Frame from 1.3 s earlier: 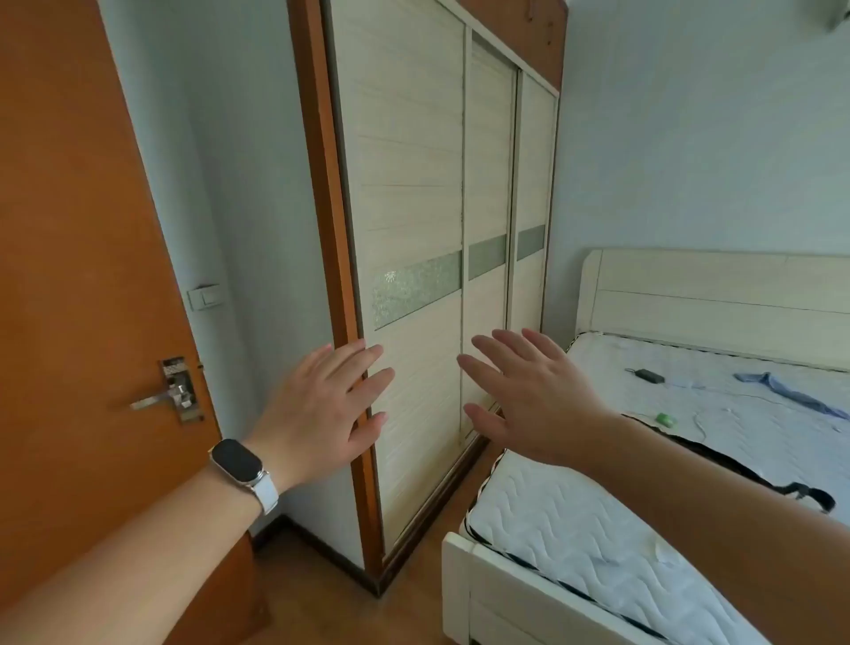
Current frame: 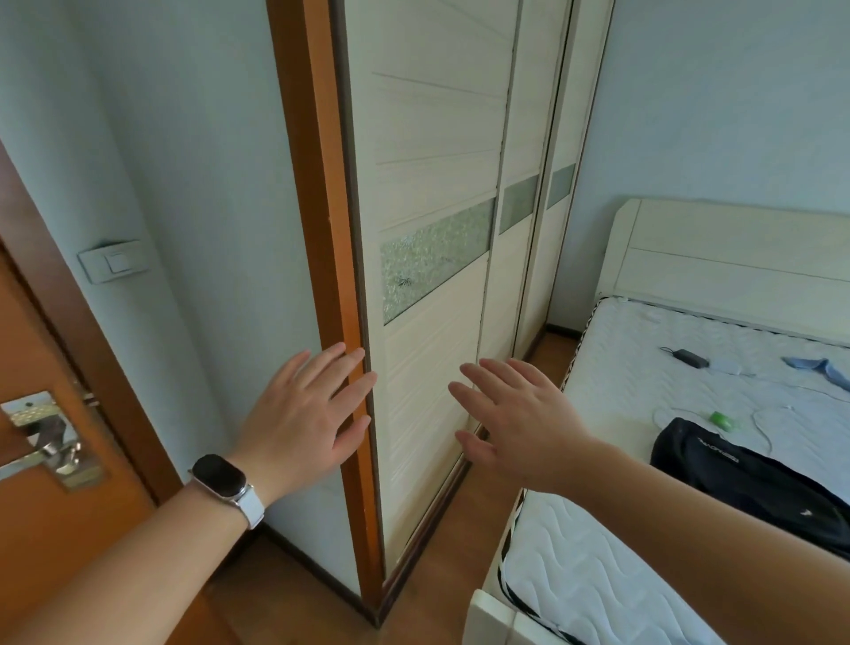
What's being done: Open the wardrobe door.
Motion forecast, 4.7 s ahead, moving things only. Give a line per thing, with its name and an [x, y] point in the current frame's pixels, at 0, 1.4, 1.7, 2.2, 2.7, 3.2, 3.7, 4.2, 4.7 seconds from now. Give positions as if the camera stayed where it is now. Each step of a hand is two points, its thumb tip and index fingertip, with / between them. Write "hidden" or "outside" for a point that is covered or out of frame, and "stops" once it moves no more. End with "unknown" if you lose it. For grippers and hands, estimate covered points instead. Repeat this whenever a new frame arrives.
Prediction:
cream sliding wardrobe door with glittery band: [432, 246] [432, 246] [432, 246] [428, 229] [425, 234] [444, 228] [466, 209] [481, 197] [490, 191]
left hand: [365, 421]/[363, 383] [378, 236]/[371, 213] [374, 238]/[363, 209] [381, 235]/[367, 214] [394, 232]/[377, 215] [409, 224]/[407, 203] [436, 199]/[440, 172] [459, 193]/[462, 168] [470, 188]/[472, 171]
right hand: [460, 431]/[460, 390] [395, 241]/[394, 213] [375, 244]/[378, 209] [373, 240]/[377, 209] [381, 244]/[385, 205] [408, 232]/[413, 196] [438, 220]/[443, 188] [458, 212]/[463, 183] [468, 206]/[471, 185]

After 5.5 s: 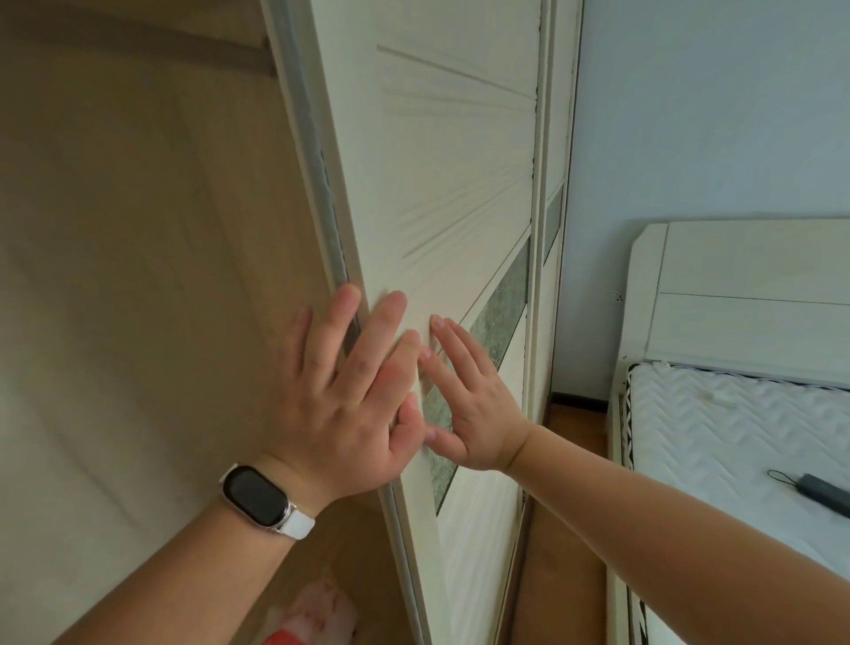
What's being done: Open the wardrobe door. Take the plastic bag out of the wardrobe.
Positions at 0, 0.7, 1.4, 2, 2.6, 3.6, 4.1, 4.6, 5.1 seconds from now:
cream sliding wardrobe door with glittery band: [465, 299] [483, 286] [432, 405] hidden hidden hidden hidden hidden hidden
white plastic bag with red print: [303, 625] [303, 625] [303, 625] [303, 625] [303, 625] outside outside outside outside
left hand: [406, 380]/[404, 329] [426, 370]/[426, 334] outside outside outside outside outside outside outside
right hand: [412, 411]/[413, 336] [436, 381]/[440, 319] outside/[288, 574] outside outside outside outside outside outside

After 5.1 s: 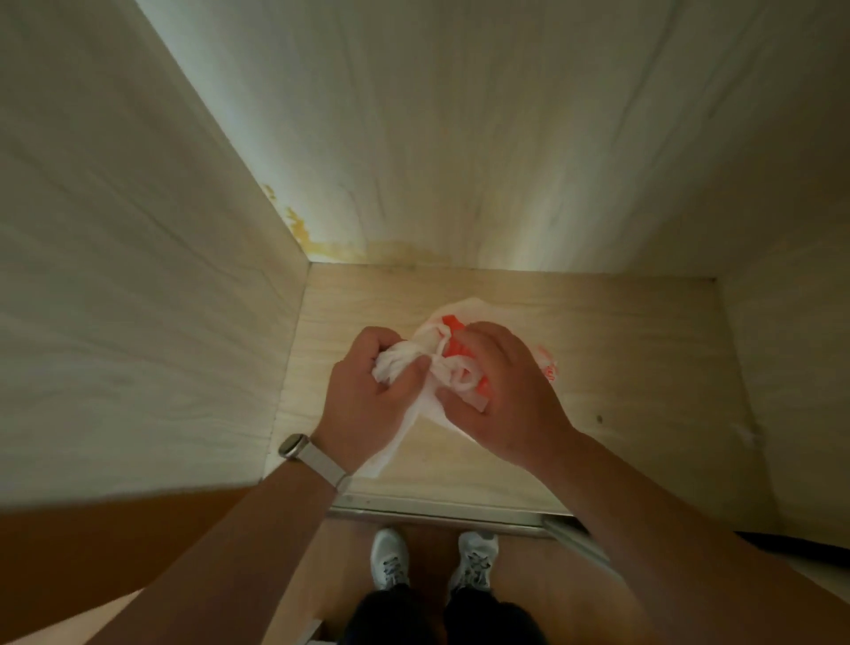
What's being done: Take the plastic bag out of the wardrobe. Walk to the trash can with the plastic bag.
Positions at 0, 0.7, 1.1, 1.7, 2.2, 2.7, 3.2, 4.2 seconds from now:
white plastic bag with red print: [445, 362] [316, 436] [229, 533] outside hidden hidden hidden hidden
left hand: [426, 358]/[408, 352] [230, 470]/[210, 460] [118, 630]/outside unknown
right hand: [441, 390]/[451, 338] [281, 499]/[283, 393] outside/[178, 475] unknown

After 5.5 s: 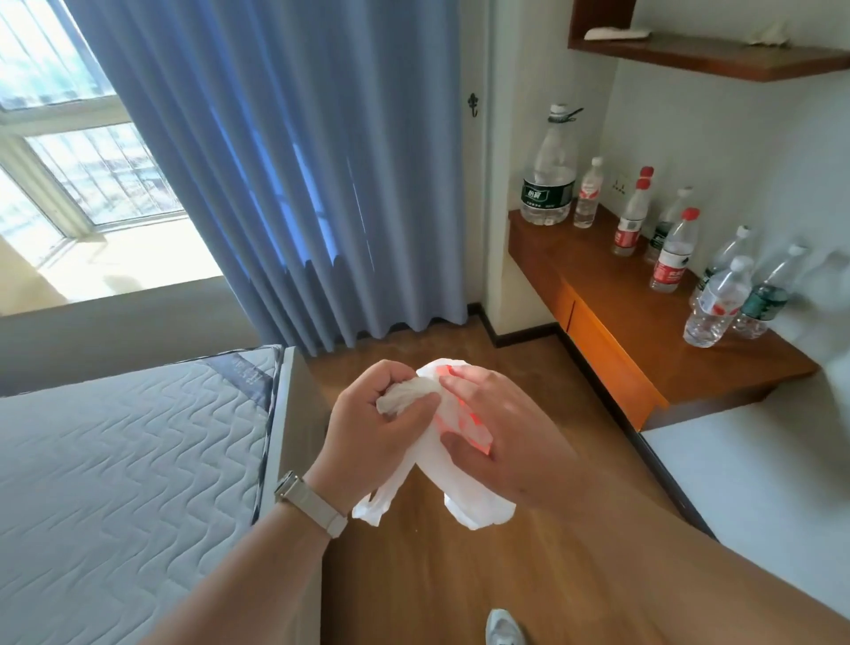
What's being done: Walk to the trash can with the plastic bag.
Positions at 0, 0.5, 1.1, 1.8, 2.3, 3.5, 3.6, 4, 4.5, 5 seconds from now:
white plastic bag with red print: [436, 428] [435, 304] [369, 231] [339, 183] [325, 158] [158, 171] [149, 174] [111, 169] [80, 179] outside
left hand: [432, 392]/[428, 381] [428, 277]/[424, 266] [366, 212]/[360, 203] [335, 170]/[330, 163] [319, 148]/[314, 144] [144, 158]/[139, 159] [133, 160]/[129, 165] [95, 154]/[89, 158] [62, 167]/[57, 169] outside
right hand: [437, 431]/[437, 370] [435, 306]/[430, 268] [375, 233]/[370, 214] [342, 184]/[336, 170] [328, 160]/[317, 147] [166, 179]/[147, 171] [154, 181]/[135, 175] [114, 174]/[94, 170] [85, 184]/[67, 182] [6, 206]/outside

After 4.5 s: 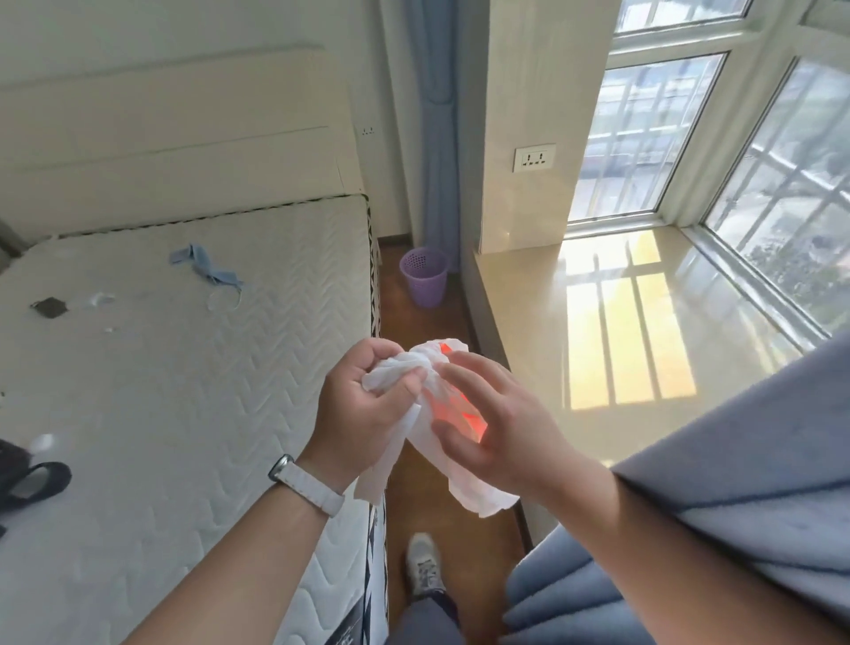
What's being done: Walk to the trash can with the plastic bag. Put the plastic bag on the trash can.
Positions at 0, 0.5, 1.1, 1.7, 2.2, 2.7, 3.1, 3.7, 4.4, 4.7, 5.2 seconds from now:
white plastic bag with red print: [432, 412] [404, 262] [375, 204] [399, 133] [395, 122] [384, 135] [396, 181] [417, 242] [421, 252] stops
left hand: [422, 370]/[411, 362] [400, 232]/[395, 230] [367, 179]/[362, 180] [394, 115]/[391, 109] [387, 108]/[385, 104] [382, 126]/[378, 125] [394, 175]/[392, 171] [420, 230]/[419, 229] stops
right hand: [437, 420]/[438, 368] [411, 269]/[417, 242] [383, 204]/[385, 185] [406, 140]/[404, 124] [399, 127]/[399, 115] [387, 142]/[389, 133] [399, 191]/[401, 184] [418, 240]/[419, 237] [433, 247]/[433, 249] [447, 250]/[445, 250] [440, 238]/[435, 234]

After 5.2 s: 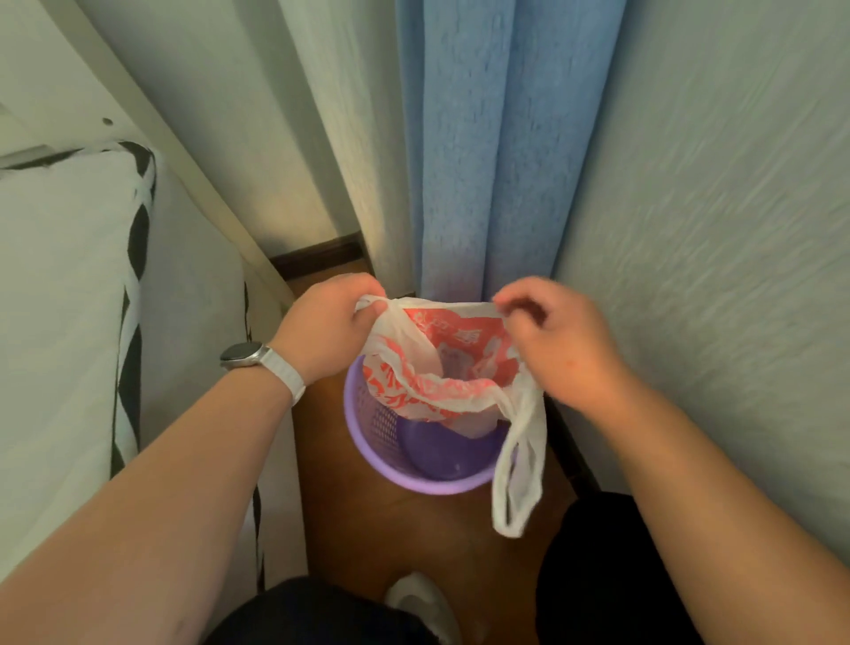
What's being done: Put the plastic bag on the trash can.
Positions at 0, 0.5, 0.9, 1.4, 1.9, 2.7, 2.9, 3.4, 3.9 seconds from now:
white plastic bag with red print: [449, 366] [449, 371] [455, 383] [441, 366] [442, 366] [426, 387] [421, 390] [435, 397] [427, 408]
left hand: [380, 296]/[383, 298] [353, 292]/[354, 295] [435, 374]/[440, 362] [388, 368]/[389, 299] [391, 364]/[389, 331] [390, 339]/[383, 344] [382, 346]/[365, 364] [425, 350]/[430, 322] [411, 340]/[407, 340]
right hand: [514, 315]/[487, 302] [476, 389]/[492, 325] [466, 389]/[483, 321] [473, 388]/[497, 313] [485, 366]/[494, 324] [467, 366]/[460, 326] [476, 360]/[475, 351] [477, 361]/[477, 348] [474, 359]/[471, 344]

